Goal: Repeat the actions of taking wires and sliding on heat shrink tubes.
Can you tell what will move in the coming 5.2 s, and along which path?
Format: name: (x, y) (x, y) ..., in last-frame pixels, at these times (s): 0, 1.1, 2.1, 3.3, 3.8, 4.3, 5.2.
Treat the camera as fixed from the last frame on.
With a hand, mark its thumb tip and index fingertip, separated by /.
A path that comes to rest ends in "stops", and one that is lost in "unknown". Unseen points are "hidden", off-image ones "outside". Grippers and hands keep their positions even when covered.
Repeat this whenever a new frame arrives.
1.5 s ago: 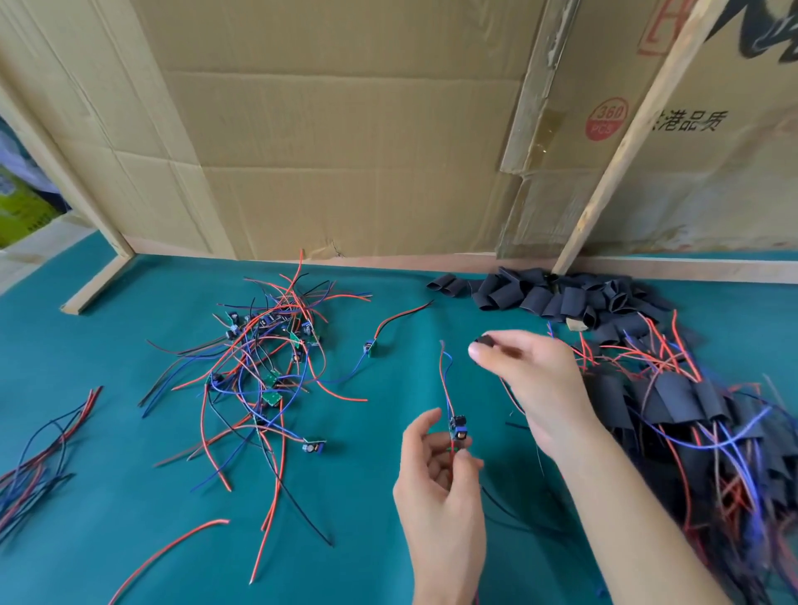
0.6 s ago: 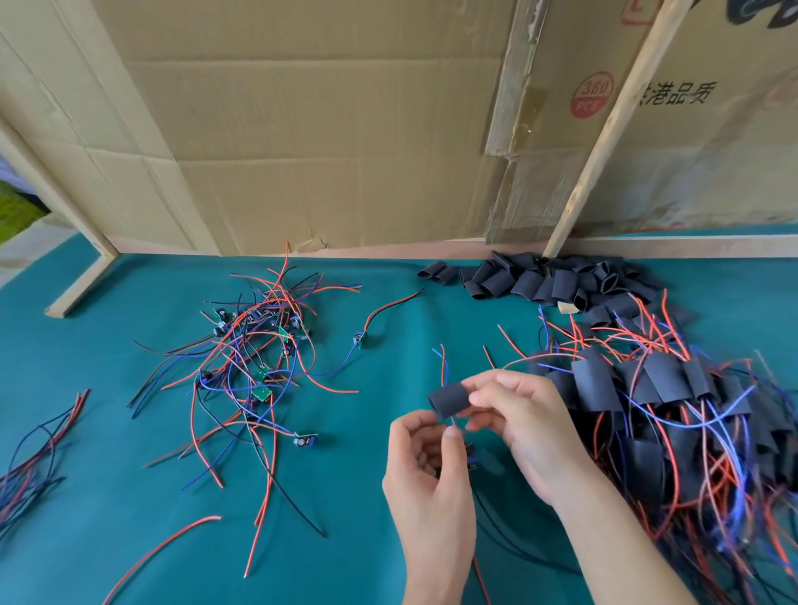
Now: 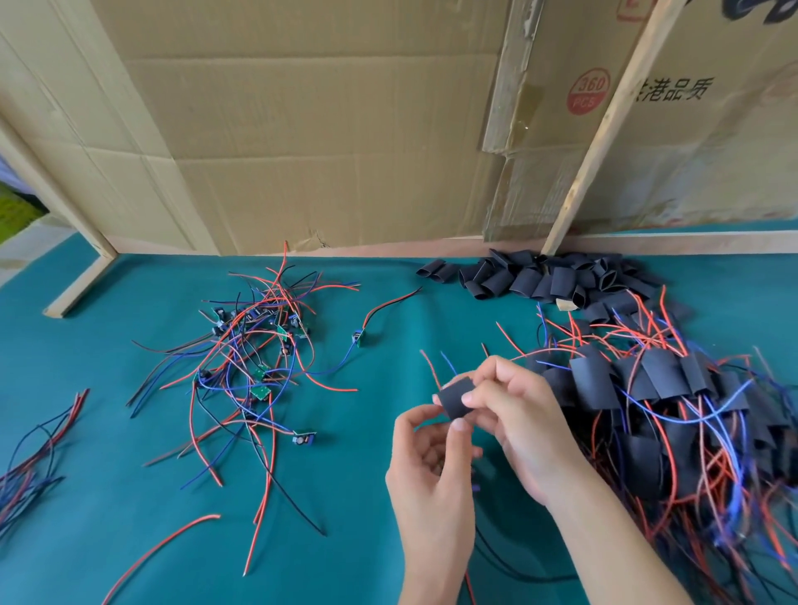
small circuit board with red, blue and black wires: (454, 447) (424, 451) (433, 455) (455, 445) (471, 437) (465, 434) (496, 421)
black heat shrink tube: (456, 398) (503, 370) (498, 364) (456, 414) (487, 387) (469, 412) (497, 417)
left hand: (460, 419)/(450, 414) (433, 432)/(442, 407) (434, 445)/(454, 427) (451, 433)/(437, 411) (488, 444)/(472, 414) (457, 448)/(459, 398) (486, 421)/(500, 442)
right hand: (464, 399)/(485, 403) (499, 357)/(522, 363) (509, 345)/(510, 358) (450, 393)/(460, 362) (485, 366)/(503, 346) (454, 406)/(468, 404) (468, 403)/(482, 394)

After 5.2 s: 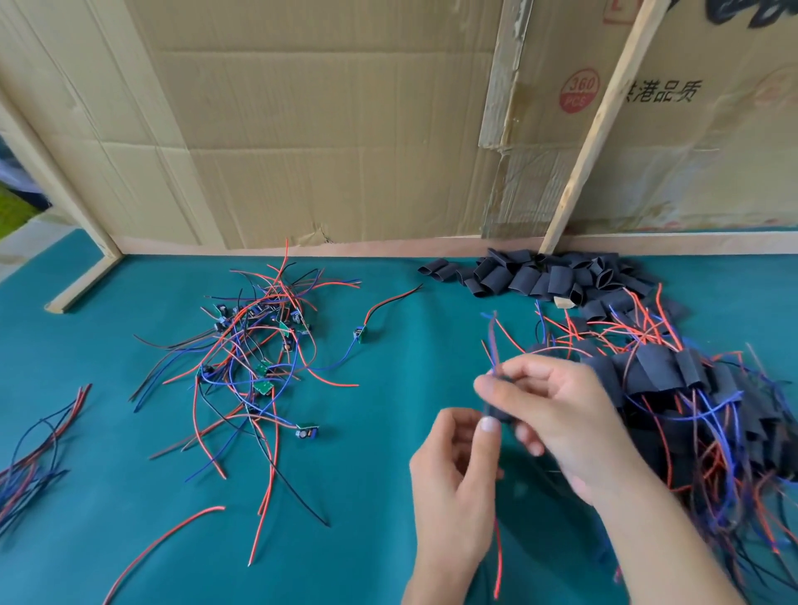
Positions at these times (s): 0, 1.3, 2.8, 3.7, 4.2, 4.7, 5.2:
black heat shrink tube: (497, 409) hidden (667, 326) stops
small circuit board with red, blue and black wires: (307, 432) hidden (431, 420) (444, 439) (449, 444) (458, 448) (463, 444)
black heat shrink tube: hidden hidden (449, 401) (496, 354) (466, 321) (463, 323) (464, 327)

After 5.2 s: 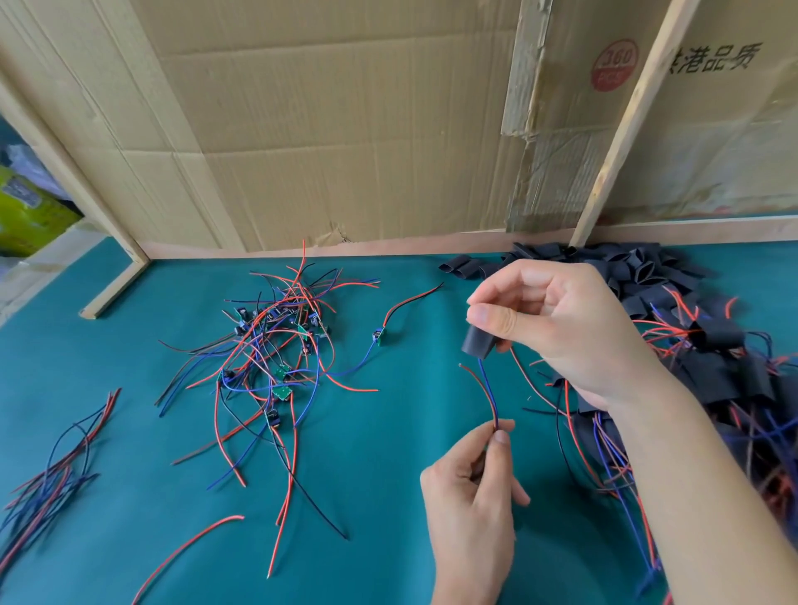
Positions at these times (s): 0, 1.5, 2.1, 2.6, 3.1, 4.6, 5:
small circuit board with red, blue and black wires: (484, 459) (482, 457) (477, 431) (465, 425) (484, 425) hidden hidden
black heat shrink tube: (480, 339) (509, 384) (490, 412) (475, 411) (488, 416) hidden hidden
left hand: (497, 430)/(522, 426) (488, 448)/(499, 421) (475, 438)/(477, 409) (467, 435)/(470, 412) (479, 438)/(484, 405) (487, 433)/(495, 455) unknown
right hand: (475, 314)/(476, 310) (503, 361)/(525, 323) (483, 384)/(497, 362) (472, 410)/(472, 386) (478, 392)/(485, 388) unknown

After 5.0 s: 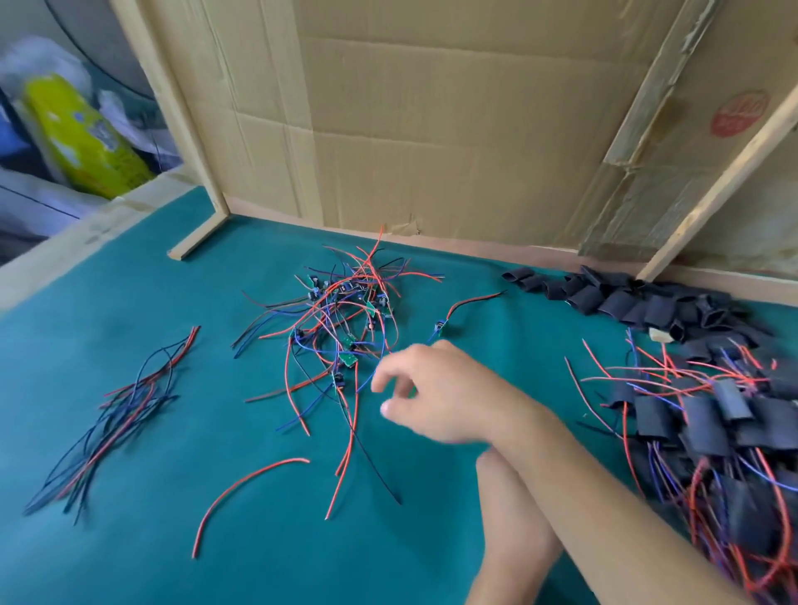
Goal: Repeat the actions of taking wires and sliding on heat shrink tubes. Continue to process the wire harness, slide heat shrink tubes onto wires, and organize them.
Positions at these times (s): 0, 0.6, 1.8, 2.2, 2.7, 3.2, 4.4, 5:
small circuit board with red, blue and black wires: (440, 326) (523, 310) (520, 449) (513, 448) (513, 446) (519, 451) (519, 449) (546, 422)
black heat shrink tube: hidden hidden hidden (577, 308) (550, 414) (571, 301) (535, 368) (583, 362)
right hand: (384, 402)/(372, 387) (512, 307)/(527, 302) (579, 330)/(580, 318) (593, 299)/(613, 317) (545, 431)/(560, 413) (572, 294)/(584, 292) (534, 362)/(541, 334) (575, 355)/(598, 328)

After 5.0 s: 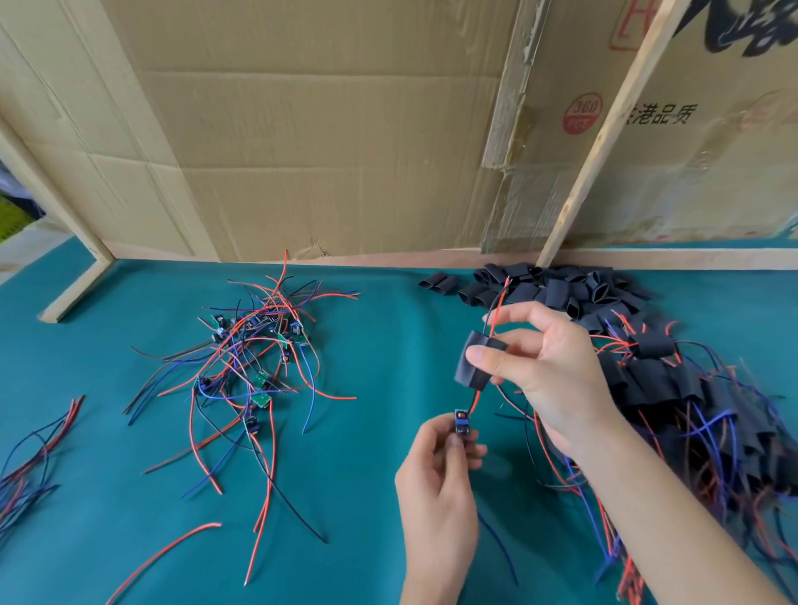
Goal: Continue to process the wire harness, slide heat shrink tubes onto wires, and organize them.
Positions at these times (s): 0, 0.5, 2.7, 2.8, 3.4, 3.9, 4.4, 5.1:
small circuit board with red, blue and black wires: (461, 423) (471, 437) hidden hidden hidden hidden hidden hidden
black heat shrink tube: (479, 361) (480, 415) hidden hidden hidden hidden hidden hidden
small circuit board with red, blue and black wires: (259, 399) (259, 399) hidden (432, 404) (452, 440) (456, 450) (443, 456) (438, 461)
black heat shrink tube: hidden hidden (513, 331) (513, 331) (510, 333) (507, 335) (491, 315) (488, 337)
right hand: (470, 356)/(488, 326) (467, 404)/(495, 382) unknown

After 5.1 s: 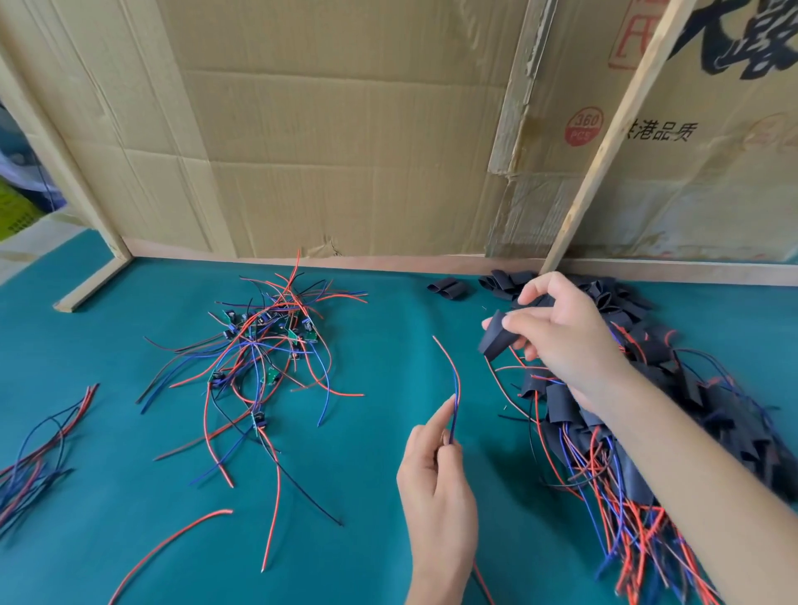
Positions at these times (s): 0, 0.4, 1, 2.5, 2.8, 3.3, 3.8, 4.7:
small circuit board with red, blue and black wires: (443, 458) (437, 458) (431, 457) (438, 457) (441, 458) (454, 450) (471, 435) (465, 431)
black heat shrink tube: (497, 337) (501, 333) (494, 343) (480, 364) (464, 406) (477, 410) (519, 392) (492, 409)
black heat shrink tube: (539, 304) (534, 303) hidden (524, 323) stops
left hand: (444, 442)/(461, 400) (446, 426)/(462, 412) (438, 423)/(458, 409) (447, 427)/(467, 421) (449, 429)/(458, 441) (454, 447)/(451, 419) (473, 440)/(477, 413) (454, 450)/(464, 411)
right hand: (513, 321)/(526, 305) (519, 323)/(528, 305) (507, 338)/(518, 324) (490, 343)/(501, 322) (461, 378)/(499, 336) (457, 414)/(454, 401) (500, 394)/(501, 385) (474, 408)/(476, 408)

